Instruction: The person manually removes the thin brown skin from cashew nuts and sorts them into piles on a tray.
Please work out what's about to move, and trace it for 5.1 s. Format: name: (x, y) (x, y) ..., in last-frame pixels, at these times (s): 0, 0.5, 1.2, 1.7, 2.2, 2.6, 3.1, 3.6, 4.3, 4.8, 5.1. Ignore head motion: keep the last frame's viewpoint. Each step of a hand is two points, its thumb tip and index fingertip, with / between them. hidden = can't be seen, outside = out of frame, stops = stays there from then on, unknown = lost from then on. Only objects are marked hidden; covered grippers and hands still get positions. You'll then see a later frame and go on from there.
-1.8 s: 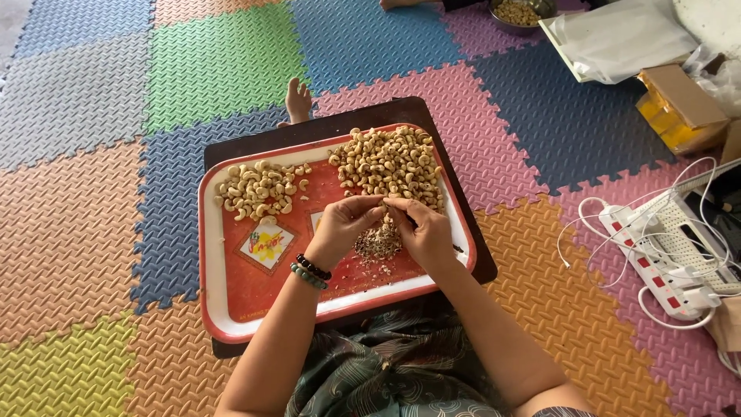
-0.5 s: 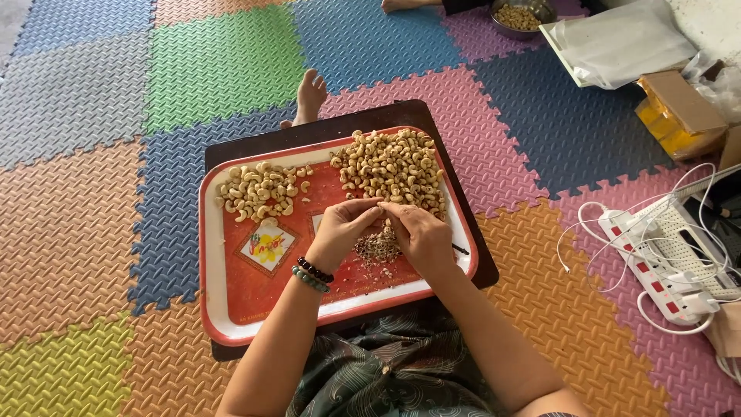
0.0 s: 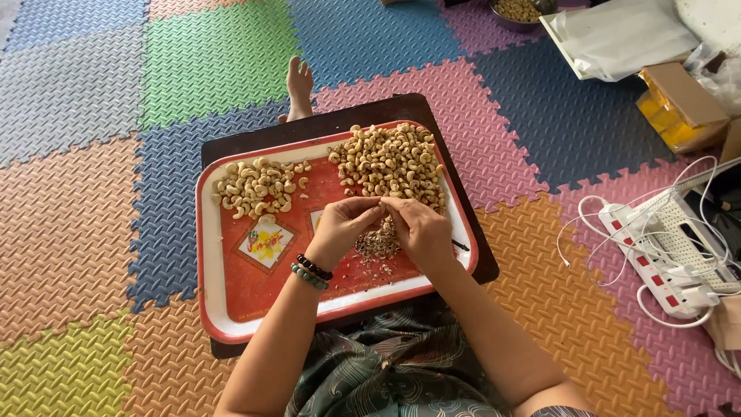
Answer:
cashew nut: (382, 203) (381, 202) (378, 199) (378, 201) (361, 201) hidden hidden hidden hidden hidden hidden
cashew nut: hidden hidden hidden hidden hidden hidden hidden (370, 195) (382, 202) stops
left hand: (377, 209)/(378, 199) (374, 206)/(375, 194) (374, 204)/(368, 191) (373, 206)/(371, 194) (363, 201)/(360, 191) (346, 187)/(348, 177) (340, 194)/(340, 189) (368, 204)/(369, 188) (380, 209)/(378, 195) stops

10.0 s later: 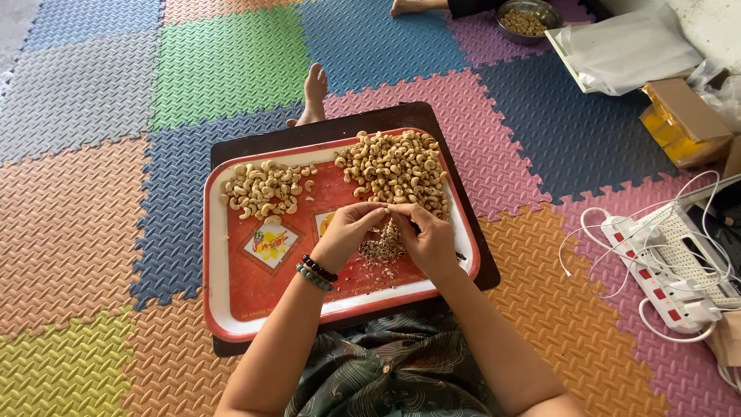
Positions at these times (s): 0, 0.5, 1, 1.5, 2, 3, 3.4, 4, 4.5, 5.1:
right hand: (394, 216)/(392, 209) (394, 211)/(388, 200) (397, 213)/(392, 207) (398, 212)/(393, 208) (395, 211)/(392, 196) (390, 212)/(387, 203) (397, 208)/(391, 198) (392, 214)/(388, 195) (392, 210)/(387, 200) (399, 205)/(394, 193)

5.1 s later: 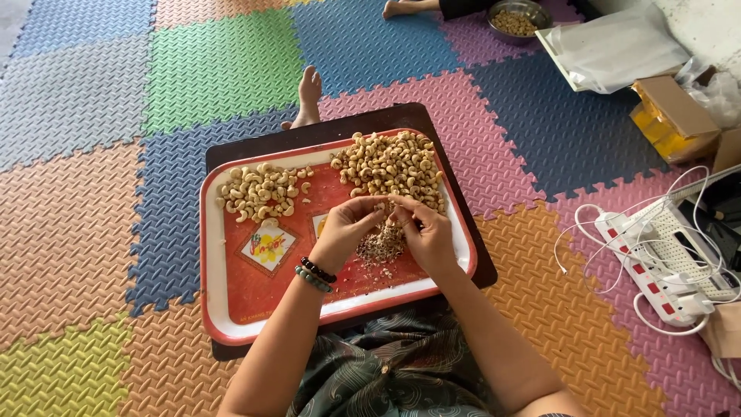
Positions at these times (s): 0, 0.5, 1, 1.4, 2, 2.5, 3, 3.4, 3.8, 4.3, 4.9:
cashew nut: (388, 204) (381, 202) (382, 204) (382, 205) (355, 188) hidden hidden hidden hidden hidden hidden
left hand: (383, 213)/(382, 201) (374, 208)/(377, 197) (374, 206)/(379, 201) (377, 208)/(381, 204) (347, 195)/(353, 185) (363, 187)/(364, 181) (350, 199)/(350, 195) (376, 209)/(374, 192) stops

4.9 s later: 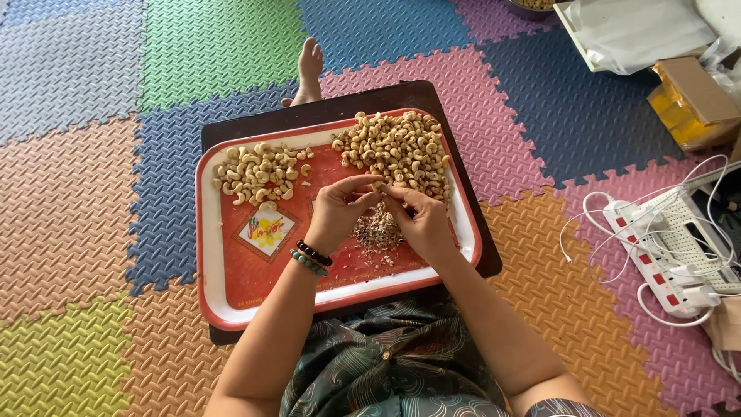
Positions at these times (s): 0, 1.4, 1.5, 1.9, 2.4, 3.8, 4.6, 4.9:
left hand: (377, 194)/(375, 176) (372, 188)/(374, 175) (371, 189)/(375, 175) (369, 188)/(373, 175) (371, 187)/(374, 177) (381, 190)/(374, 179) (348, 169)/(355, 159) (356, 180)/(356, 166)

